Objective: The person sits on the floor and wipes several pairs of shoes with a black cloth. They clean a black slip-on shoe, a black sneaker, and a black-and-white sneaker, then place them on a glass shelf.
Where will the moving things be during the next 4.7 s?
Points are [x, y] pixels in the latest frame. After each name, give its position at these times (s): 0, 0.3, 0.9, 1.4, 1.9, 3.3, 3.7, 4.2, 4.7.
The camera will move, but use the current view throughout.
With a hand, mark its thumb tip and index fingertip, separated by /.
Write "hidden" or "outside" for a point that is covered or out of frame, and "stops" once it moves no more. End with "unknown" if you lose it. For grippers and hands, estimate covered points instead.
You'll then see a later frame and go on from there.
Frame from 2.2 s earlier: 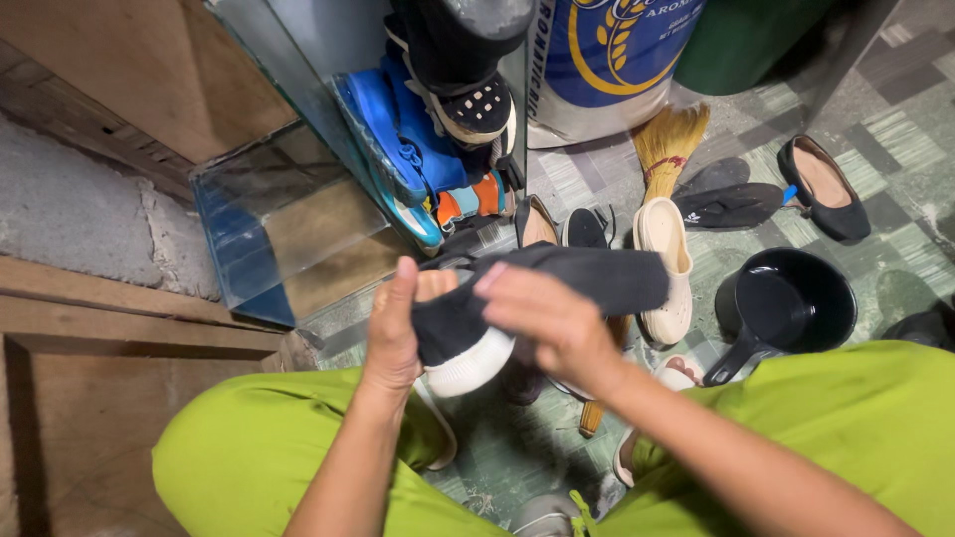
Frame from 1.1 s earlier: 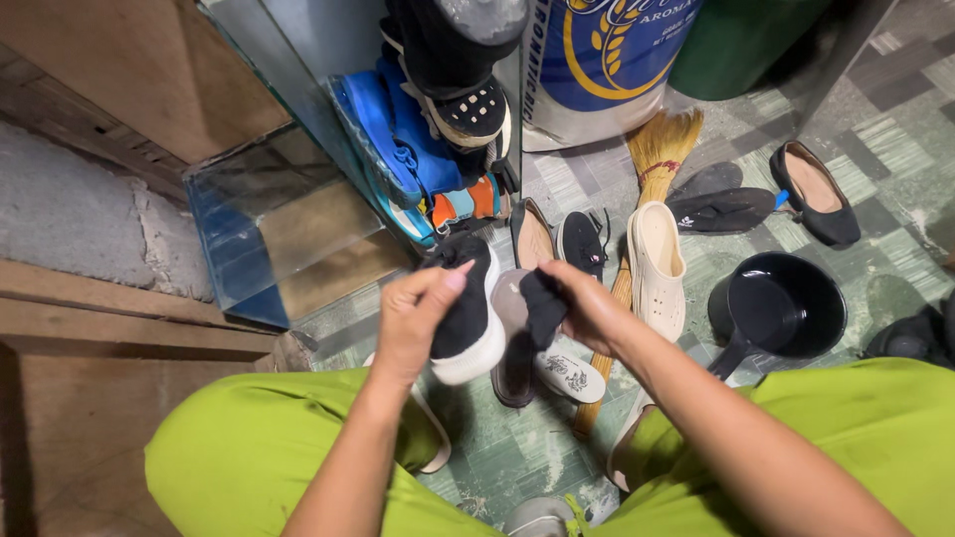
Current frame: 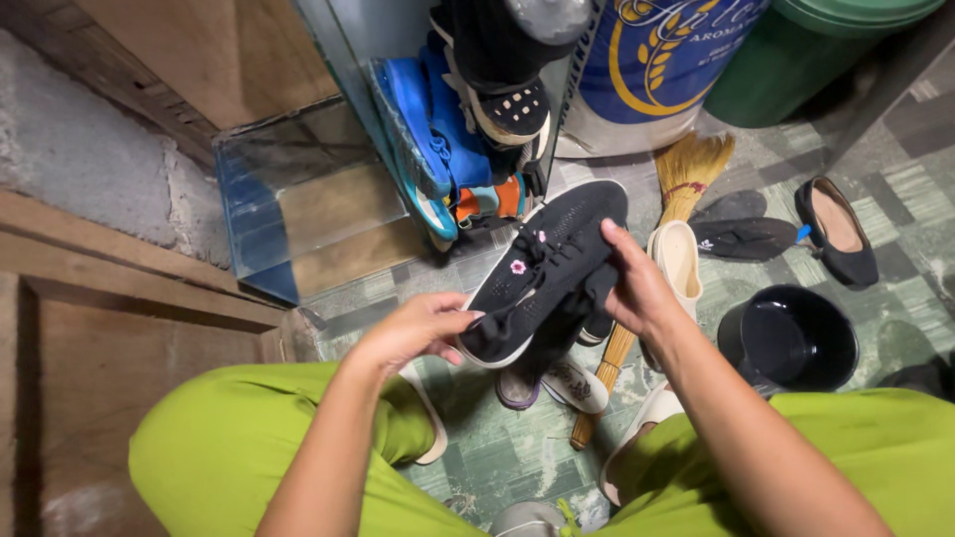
black sneaker with white sole and pink flowers: [543, 268] [483, 220] [427, 91] [422, 86] [433, 89] stops
black sneaker with white sole and pink flowers: [597, 324] [597, 324] [597, 324] [597, 324] [597, 324] [589, 303] [554, 327] [587, 304] [582, 324]
black cloth: [567, 321] [561, 312] [547, 310] [583, 278] [702, 250] [641, 319] [618, 335] [583, 333] [535, 367]
left hand: [477, 313]/[486, 312] [445, 284]/[460, 279] [438, 120]/[442, 129] [426, 117]/[415, 128] [571, 288]/[571, 293] [539, 339]/[553, 323] [499, 349]/[505, 340] [516, 321]/[522, 299] [521, 299]/[527, 294]
right hand: [608, 221]/[576, 231] [595, 224]/[565, 221] [556, 255]/[537, 241] [619, 239]/[608, 209] [743, 222]/[761, 216] [615, 308]/[617, 269] [586, 307]/[590, 306] [549, 297]/[548, 303] [514, 357]/[504, 343]

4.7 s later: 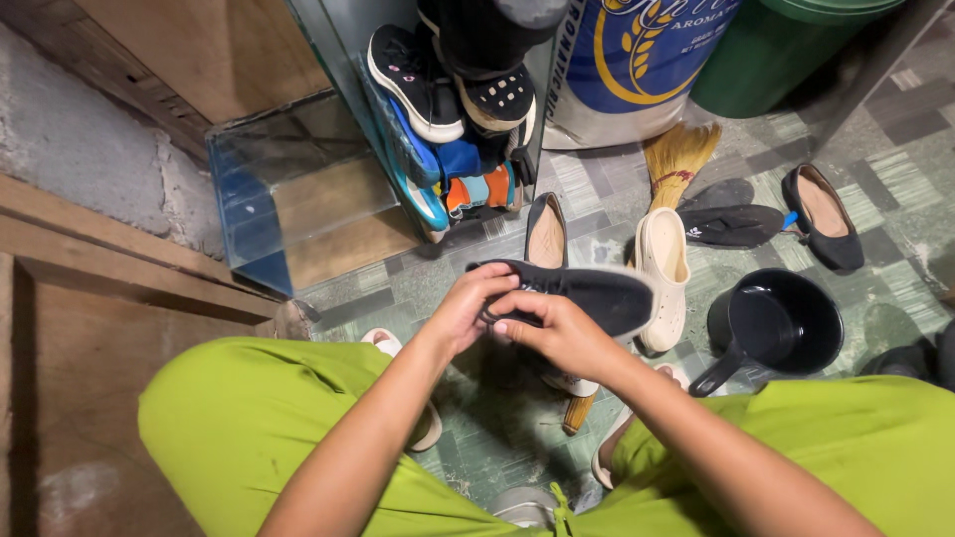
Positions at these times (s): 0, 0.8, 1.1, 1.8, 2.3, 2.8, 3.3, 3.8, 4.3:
black sneaker with white sole and pink flowers: [567, 298] [539, 260] [577, 224] [541, 253] [515, 234] [502, 269] [500, 272] [533, 223] [499, 212]
black cloth: [522, 340] [620, 294] [545, 268] [651, 290] [555, 279] [542, 272] [582, 207] [637, 204] [517, 340]
left hand: [509, 279]/[515, 274] [496, 251]/[524, 252] [518, 241]/[546, 245] [502, 244]/[541, 243] [486, 238]/[506, 249] [538, 300]/[548, 295] [547, 286]/[525, 321] [480, 251]/[502, 248] [456, 219]/[486, 201]
right hand: [501, 331]/[491, 318] [627, 256]/[619, 190] [568, 258]/[542, 221] [595, 240]/[574, 217] [576, 256]/[573, 238] [528, 292]/[500, 285] [579, 242]/[570, 214] [680, 172]/[680, 148] [526, 307]/[522, 294]

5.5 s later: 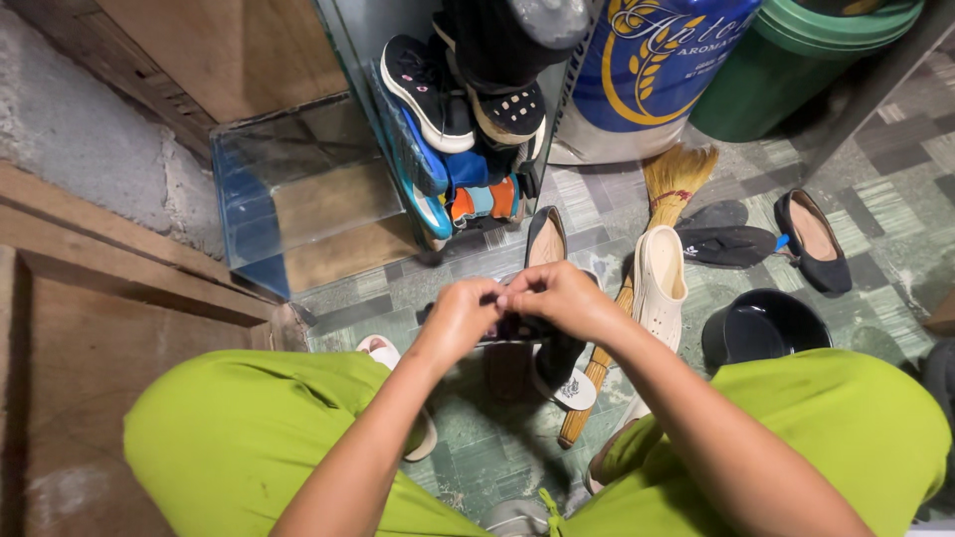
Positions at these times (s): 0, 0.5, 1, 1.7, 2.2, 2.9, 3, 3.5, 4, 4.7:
black sneaker with white sole and pink flowers: [507, 321] [487, 277] [579, 281] [525, 291] [516, 309] [514, 299] [515, 300] [522, 302] [558, 303] [546, 250]
black cloth: [557, 351] [559, 347] [487, 394] [592, 324] [574, 330] [573, 325] [575, 335] [570, 331] [608, 279] [541, 353]
left hand: [506, 306]/[508, 301] [481, 262]/[483, 251] [502, 246]/[508, 237] [536, 281]/[540, 268] [513, 267]/[515, 264] [524, 274]/[522, 258] [512, 271]/[512, 256] [508, 325]/[507, 245] [533, 325]/[518, 291] [490, 293]/[497, 285]
right hand: [509, 303]/[508, 306] [531, 298]/[519, 306] [532, 274]/[530, 260] [556, 258]/[552, 251] [525, 288]/[534, 276] [537, 279]/[538, 259] [536, 285]/[534, 260] [545, 294]/[543, 278] [586, 238]/[590, 233] [531, 316]/[513, 304]

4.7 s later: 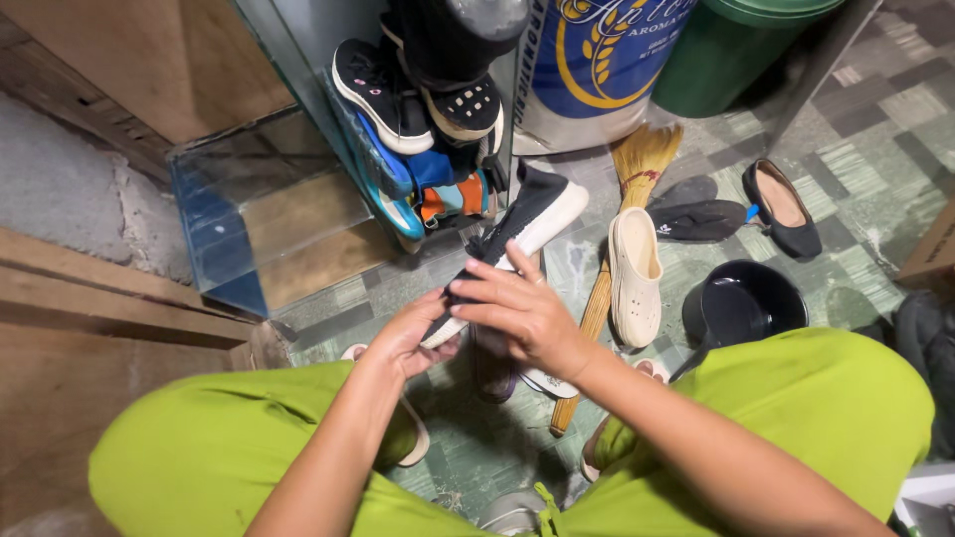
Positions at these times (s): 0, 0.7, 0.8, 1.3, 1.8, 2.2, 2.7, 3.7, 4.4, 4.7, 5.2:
black sneaker with white sole and pink flowers: [504, 251] [482, 250] [473, 246] [478, 250] [492, 246] [499, 251] [465, 231] [458, 208] [433, 126] [477, 190] [392, 166]
black cloth: [495, 358] [588, 217] [584, 206] [518, 274] [618, 240] [546, 279] [495, 299] [521, 261] [470, 178] [546, 221] [528, 224]
left hand: [452, 299]/[459, 290] [433, 279]/[441, 275] [423, 264]/[440, 267] [439, 261]/[436, 255] [459, 283]/[444, 261] [460, 287]/[441, 264] [414, 266]/[413, 256] [366, 249]/[347, 214] [317, 182]/[339, 169] [406, 234]/[445, 253] [366, 203]/[404, 206]
right hand: [483, 321]/[462, 311] [624, 176]/[616, 164] [605, 181]/[598, 160] [534, 256]/[512, 245] [512, 291]/[472, 269] [587, 217]/[570, 181] [491, 275]/[473, 279] [524, 203]/[517, 191] [499, 102]/[486, 61] [564, 121]/[543, 121] [543, 189]/[532, 189]

